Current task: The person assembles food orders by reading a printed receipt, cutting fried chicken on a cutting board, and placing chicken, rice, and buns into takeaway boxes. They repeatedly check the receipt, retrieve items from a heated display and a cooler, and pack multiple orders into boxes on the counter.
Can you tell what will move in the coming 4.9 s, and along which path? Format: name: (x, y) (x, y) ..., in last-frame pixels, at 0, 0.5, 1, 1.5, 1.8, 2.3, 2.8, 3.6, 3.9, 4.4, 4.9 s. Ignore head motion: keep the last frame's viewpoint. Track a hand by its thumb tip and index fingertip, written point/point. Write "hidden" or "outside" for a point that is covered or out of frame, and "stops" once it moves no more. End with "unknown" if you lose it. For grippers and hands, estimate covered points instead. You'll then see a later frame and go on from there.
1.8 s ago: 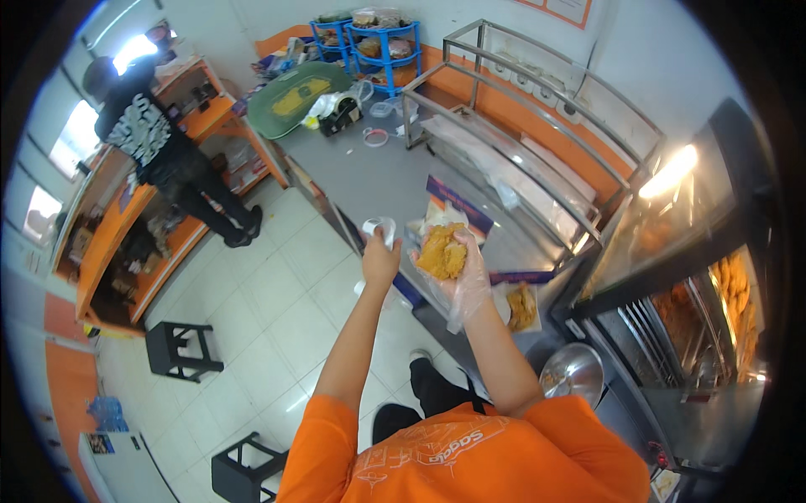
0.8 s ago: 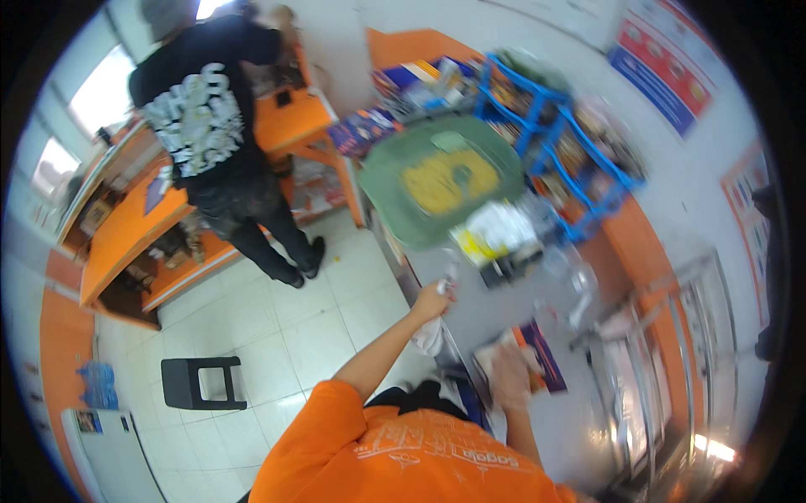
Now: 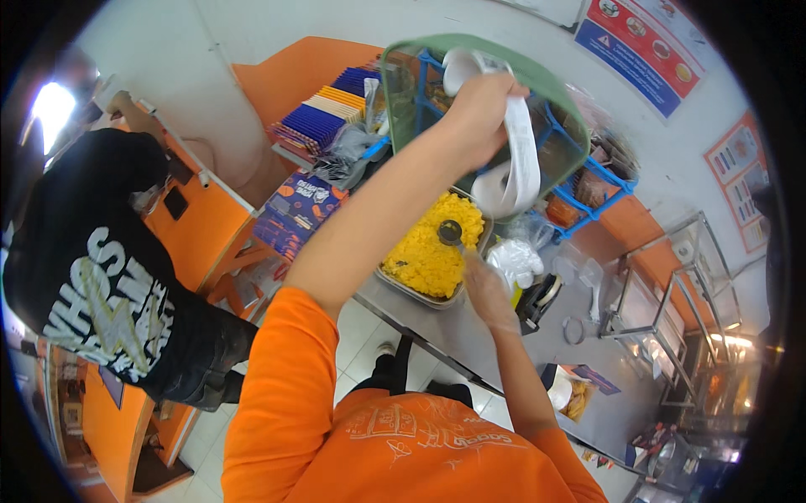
long printed receipt: (519, 145) (405, 136) (422, 116) (438, 218) (532, 371) (513, 370) (371, 312) (383, 267) (479, 307) (627, 433) (603, 413)
purple takeaway box: (648, 439) (648, 439) (648, 439) (648, 439) (648, 439) (648, 439) hidden hidden hidden (646, 441) (630, 431)
green mesh food cover: (485, 119) (496, 126) (502, 124) (477, 132) stops
black serving scoop: (451, 233) (448, 235) (438, 237) (523, 279) (590, 397) (568, 393) (423, 224) (439, 233) (582, 302) (654, 488) (630, 436)
left hand: (518, 93)/(512, 78) (366, 63)/(433, 62) (388, 48)/(439, 52) (451, 203)/(470, 183) (548, 392)/(532, 373) (529, 379)/(524, 375) (355, 281)/(382, 261) (367, 229)/(398, 215) (486, 267)/(514, 254) (633, 451)/(627, 431) (608, 425)/(605, 420)
right hand: (467, 270)/(469, 260) (449, 240)/(463, 232) (426, 248)/(446, 233) (523, 281)/(520, 290) (585, 399)/(584, 397) (557, 399)/(569, 388) (415, 247)/(431, 217) (422, 239)/(429, 246) (588, 306)/(581, 309) (652, 488)/(648, 490) (622, 447)/(628, 437)

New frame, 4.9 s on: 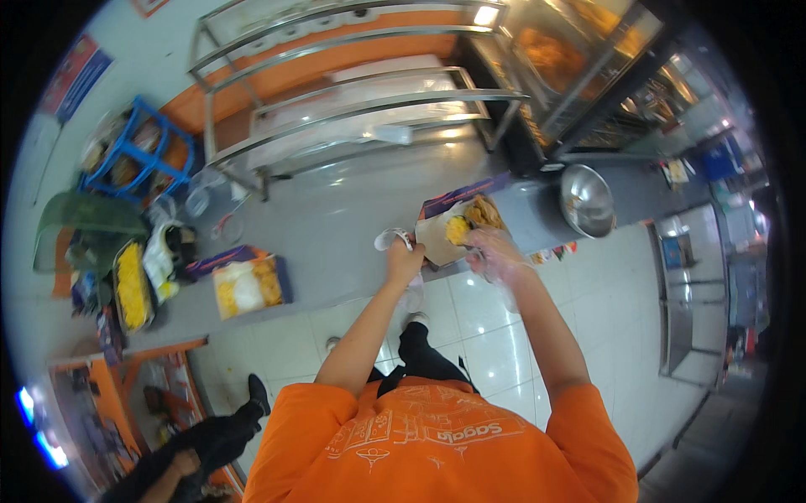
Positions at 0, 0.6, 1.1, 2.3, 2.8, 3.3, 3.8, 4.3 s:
long printed receipt: (395, 240) (271, 268) (32, 253) (101, 283) (249, 281) (80, 187) (98, 138) (120, 136)
purple takeaway box: (458, 224) (314, 252) hidden (316, 256) stops
green mesh food cover: (86, 233) (86, 233) (82, 234) (132, 284) stops
black serving scoop: (463, 230) (335, 244) (131, 274) (127, 290) stops
green leaf packets: hidden hidden hidden (155, 274) (195, 276) (240, 277) stops
brown sauce packets: hidden hidden hidden hidden hidden hidden (144, 123) (125, 104)
left hand: (421, 245)/(415, 241) (288, 265)/(287, 265) (37, 256)/(31, 245) (113, 292)/(114, 281) (250, 283)/(249, 275) (89, 195)/(90, 185) (107, 148)/(101, 143) (124, 139)/(124, 138)
right hand: (461, 254)/(463, 234) (341, 271)/(334, 247) (128, 281)/(129, 285) (103, 270)/(113, 261) (329, 245)/(322, 241) (117, 150)/(120, 149) (141, 126)/(142, 131) (120, 94)/(127, 89)

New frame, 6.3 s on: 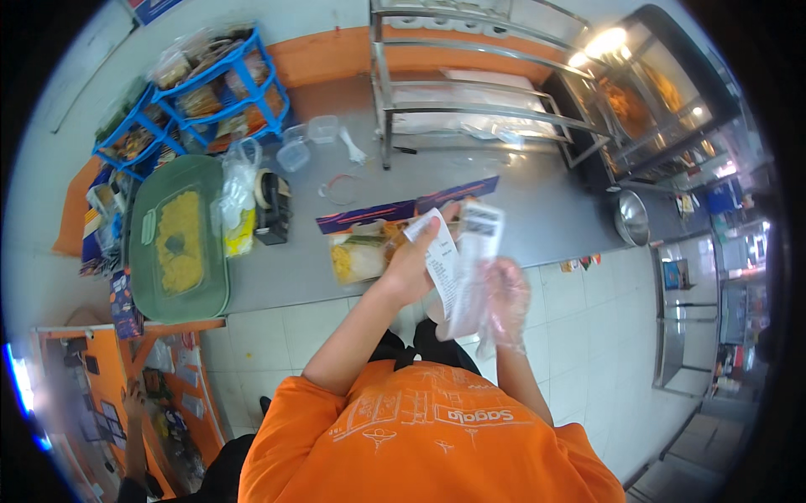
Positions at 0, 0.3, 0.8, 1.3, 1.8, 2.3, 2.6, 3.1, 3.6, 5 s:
long printed receipt: (474, 264) (510, 251) hidden hidden hidden hidden hidden (637, 252) (637, 252) hidden
long printed receipt: (437, 255) (461, 245) (476, 266) (510, 285) (503, 259) (542, 222) (615, 206) (674, 178) (695, 188) (688, 190)
left hand: (438, 220)/(459, 213) (481, 261)/(472, 256) (462, 237)/(460, 217) (496, 218)/(486, 180) (491, 192)/(496, 162) (554, 192)/(567, 185) (617, 177)/(629, 189) (669, 162)/(675, 163) (693, 173)/(700, 176) (692, 199)/(691, 196)
right hand: (488, 267)/(489, 261) (515, 249)/(520, 253) (483, 260)/(486, 257) (530, 333)/(519, 341) (528, 322)/(522, 322) (552, 320)/(539, 332) (669, 230)/(666, 224) (673, 85)/(669, 81) (673, 85)/(667, 81) (691, 203)/(688, 197)

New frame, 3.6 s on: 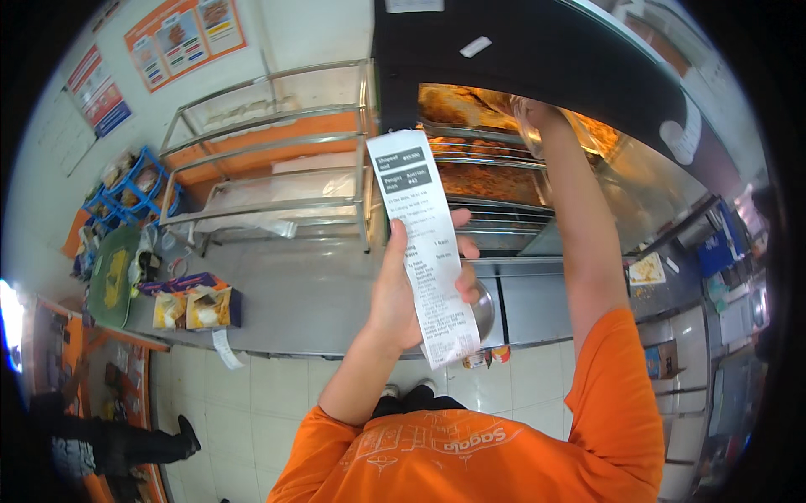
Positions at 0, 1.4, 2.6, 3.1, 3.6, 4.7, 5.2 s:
long printed receipt: (423, 245) (646, 252) (627, 262) (632, 268) (633, 272) (639, 256) (720, 230)
white-handled kitchen knife: hidden (653, 252) (643, 265) (644, 276) (639, 269) (636, 266) (652, 253)
left hand: (387, 217)/(463, 214) (653, 264)/(652, 260) (621, 262)/(622, 248) (625, 276)/(625, 258) (636, 288)/(629, 273) (636, 261)/(631, 245) (723, 254)/(722, 243)
right hand: (506, 75)/(504, 77) (666, 270)/(663, 261) (650, 277)/(647, 274) (649, 286)/(646, 281) (646, 282)/(644, 279) (644, 280)/(642, 278) (686, 255)/(683, 253)

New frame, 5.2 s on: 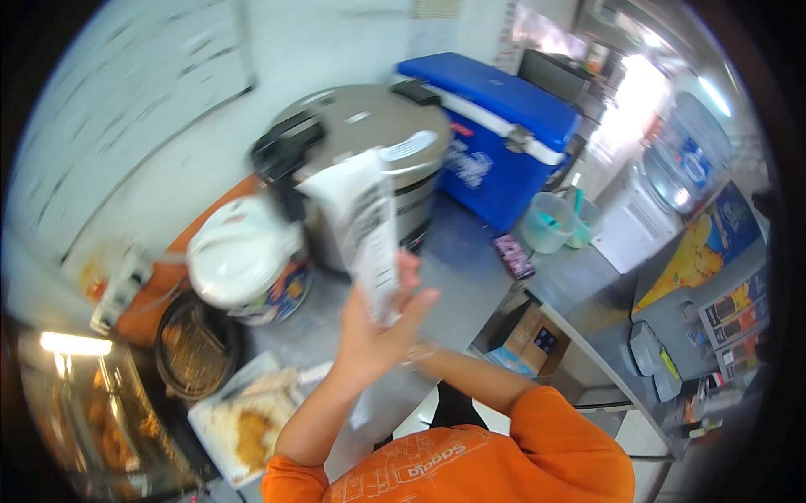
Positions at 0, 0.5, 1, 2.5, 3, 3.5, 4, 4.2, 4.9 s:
long printed receipt: (368, 233) (523, 135) hidden outside hidden hidden hidden hidden hidden
blue cooler lid: (491, 94) (511, 101) (557, 59) hidden hidden hidden hidden hidden hidden
left hand: (432, 302)/(411, 263) (513, 128)/(516, 105) (591, 33)/(569, 25) outside unknown
right hand: (359, 323)/(354, 318) (643, 144)/(637, 145) (476, 158)/(465, 152) outside outside outside unknown

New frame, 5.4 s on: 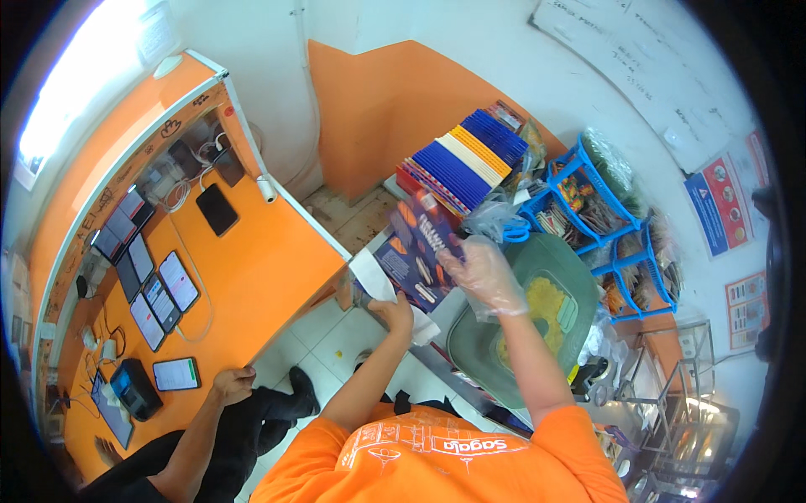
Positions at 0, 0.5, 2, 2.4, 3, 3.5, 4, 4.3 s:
long printed receipt: (375, 279) (539, 381) hidden outside outside outside outside outside
purple takeaway box: (426, 239) (585, 402) (596, 475) outside outside outside outside outside
fried chicken cutlet: (655, 493) (655, 493) (655, 493) (655, 493) (656, 491) (659, 484) outside outside
wrapped white rice ball: hidden (657, 482) (636, 474) outside outside outside outside outside
left hand: (401, 291)/(376, 297) (543, 423)/(550, 402) (584, 490)/(578, 484) outside outside outside outside outside
right hand: (443, 258)/(455, 254) (543, 450)/(548, 432) (612, 461)/(620, 450) outside (651, 496)/(661, 486) (658, 484)/(659, 479) outside outside

